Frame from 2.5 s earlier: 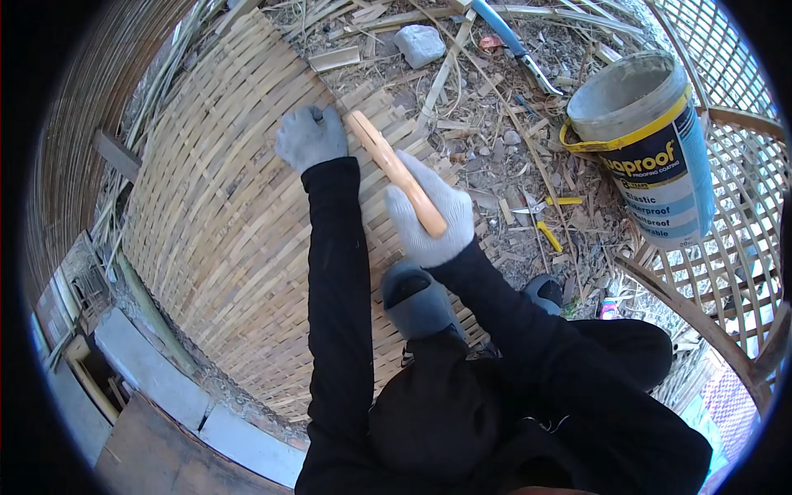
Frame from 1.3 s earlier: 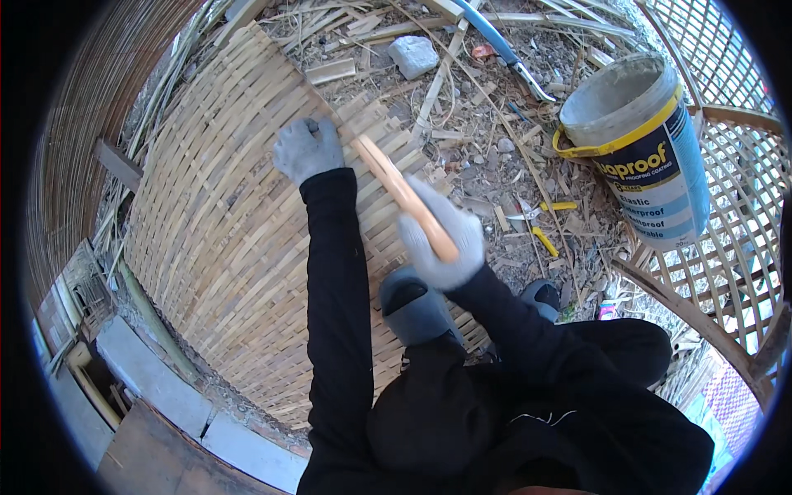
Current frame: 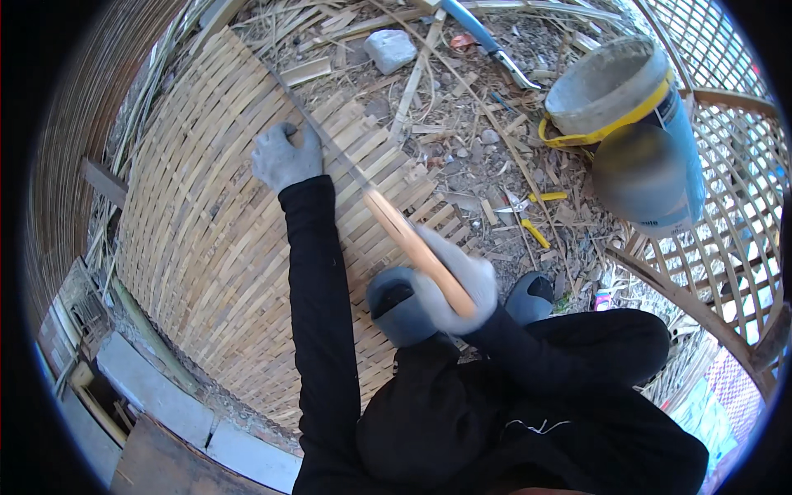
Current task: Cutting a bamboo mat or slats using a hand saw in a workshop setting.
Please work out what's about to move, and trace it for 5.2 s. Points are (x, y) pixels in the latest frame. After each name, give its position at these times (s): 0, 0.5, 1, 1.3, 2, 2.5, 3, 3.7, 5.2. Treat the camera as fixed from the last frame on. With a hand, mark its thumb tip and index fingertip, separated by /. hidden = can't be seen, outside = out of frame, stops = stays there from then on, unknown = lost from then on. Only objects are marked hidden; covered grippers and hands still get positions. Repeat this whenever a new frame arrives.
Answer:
hand saw with wooden handle: (369, 193) (397, 221) (358, 129) (510, 190) (590, 187) (588, 186) (584, 193) stops
left hand: (310, 126)/(292, 128) (313, 123)/(293, 129) (311, 121)/(296, 124) (307, 123)/(292, 124) (354, 68)/(345, 81) (237, 121)/(265, 142) (327, 69)/(364, 114) (287, 142)/(274, 157) (268, 124)/(275, 109)
right hand: (415, 278)/(427, 227) (443, 303)/(450, 254) (393, 189)/(401, 149) (584, 283)/(568, 226) (661, 246)/(652, 205) (652, 256)/(648, 212) (647, 269)/(646, 218) stops

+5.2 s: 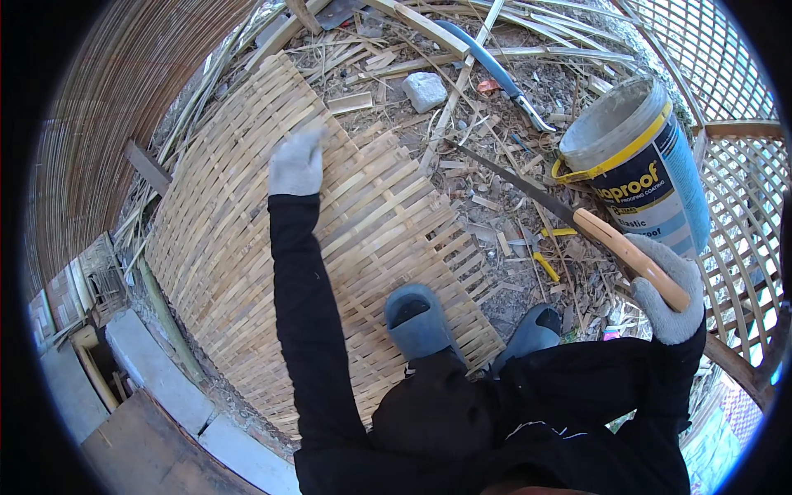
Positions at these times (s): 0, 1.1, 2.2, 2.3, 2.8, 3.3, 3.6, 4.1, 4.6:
hand saw with wooden handle: (574, 219) (578, 219) (572, 221) (575, 220) (574, 219) (576, 218) (569, 223) (581, 204) (583, 286)
left hand: (315, 144)/(322, 132) (313, 155)/(313, 150) (305, 107)/(304, 102) (335, 89)/(332, 76) (311, 150)/(314, 149) (339, 141)/(332, 142) (386, 69)/(363, 38) (364, 156)/(337, 137) (301, 308)/(281, 292)
right hand: (635, 284)/(635, 239) (636, 284)/(637, 238) (632, 288)/(632, 242) (633, 288)/(633, 242) (634, 287)/(636, 238) (634, 288)/(635, 239) (631, 298)/(627, 246) (658, 277)/(659, 225) (648, 350)/(653, 304)

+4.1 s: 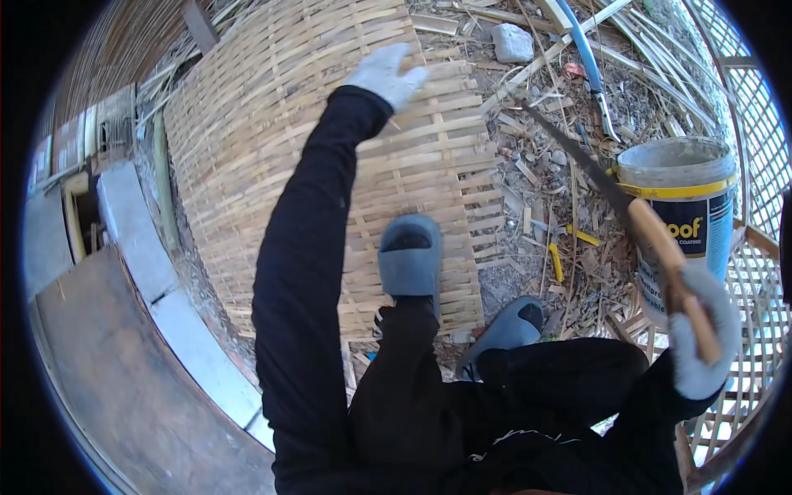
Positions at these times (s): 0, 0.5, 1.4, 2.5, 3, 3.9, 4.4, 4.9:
hand saw with wooden handle: (631, 210) (617, 287) (611, 217) (661, 92) (465, 136) (448, 137) (466, 157) (463, 147)
left hand: (427, 70)/(406, 44) (296, 200)/(282, 178) (488, 190)/(469, 150) (506, 174)/(497, 162) (391, 185)/(381, 180) (413, 91)/(394, 79) (429, 68)/(395, 64) (421, 64)/(389, 60)
right hand: (674, 321)/(692, 273) (643, 388)/(671, 341) (615, 269)/(636, 240) unknown

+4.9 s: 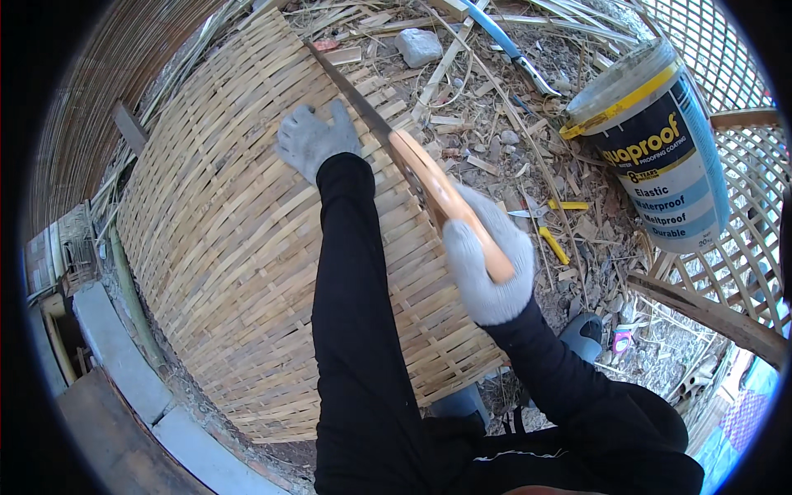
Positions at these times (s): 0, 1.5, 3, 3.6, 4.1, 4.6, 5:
hand saw with wooden handle: (398, 148) (418, 138) (395, 114) (379, 92) (383, 95) (450, 163) (394, 104)
left hand: (340, 102)/(309, 109) (342, 121)/(309, 119) (335, 127)/(305, 121) (341, 121)/(307, 119) stops
right hand: (443, 228)/(455, 185) (514, 195)/(488, 186) (481, 155)/(457, 154) (449, 131)/(436, 130) (465, 137)/(444, 138) (570, 208)/(526, 218) (484, 141)/(458, 149)

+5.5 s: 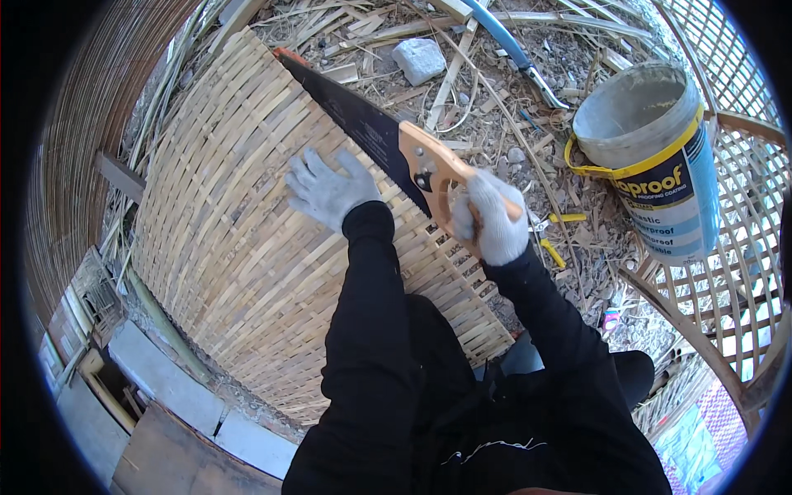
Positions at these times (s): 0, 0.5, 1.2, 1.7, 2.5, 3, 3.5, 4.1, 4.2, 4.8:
hand saw with wooden handle: (394, 151) (403, 183) (407, 183) (433, 206) (432, 198) (369, 122) (444, 124) stops
right hand: (478, 190)/(460, 205) (498, 232)/(471, 217) (502, 237)/(474, 225) (527, 271)/(497, 242) (521, 259)/(490, 234) (430, 147)/(411, 152) (515, 225)/(510, 181) (362, 110)/(369, 106) (363, 110)/(367, 107) (352, 106)/(351, 102)

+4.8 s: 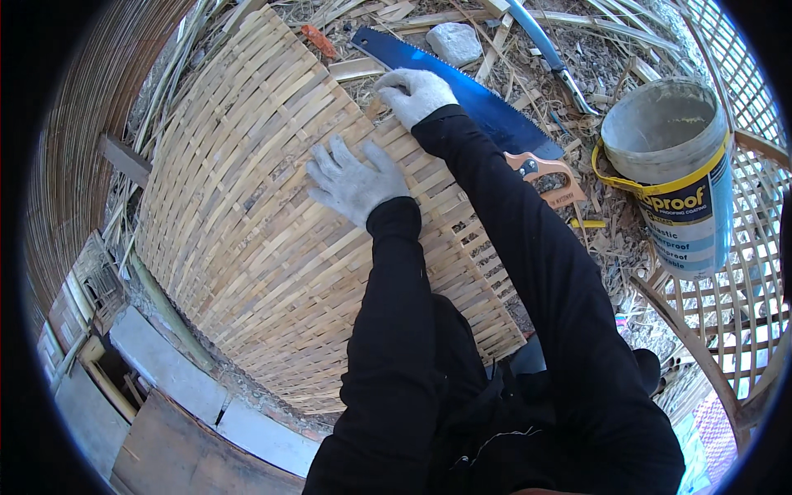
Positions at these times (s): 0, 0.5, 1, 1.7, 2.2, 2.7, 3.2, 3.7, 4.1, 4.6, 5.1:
hand saw with wooden handle: (488, 119) (488, 119) (488, 119) (478, 118) (475, 114) (503, 193) (467, 239) (455, 232) (446, 231) (454, 242) (445, 232)
short bamboo strip offcut: (375, 109) (377, 112) (341, 120) hidden hidden hidden hidden hidden hidden hidden hidden
left hand: (363, 143)/(334, 139) (364, 146)/(331, 141) (367, 145)/(334, 140) (367, 142)/(333, 138) (364, 138)/(331, 135) (360, 133)/(326, 128) (385, 171)/(355, 157) (390, 178)/(360, 163) (391, 177)/(357, 161) (372, 137)/(317, 145) (374, 138)/(318, 147)
right hand: (381, 91)/(379, 87) (390, 104)/(388, 98) (341, 109)/(340, 104) (535, 212)/(541, 191) (536, 204)/(541, 185) (513, 255)/(530, 230) (495, 294)/(510, 275) (491, 294)/(500, 274) (490, 305)/(494, 265) (498, 316)/(502, 273) (491, 306)/(493, 262)

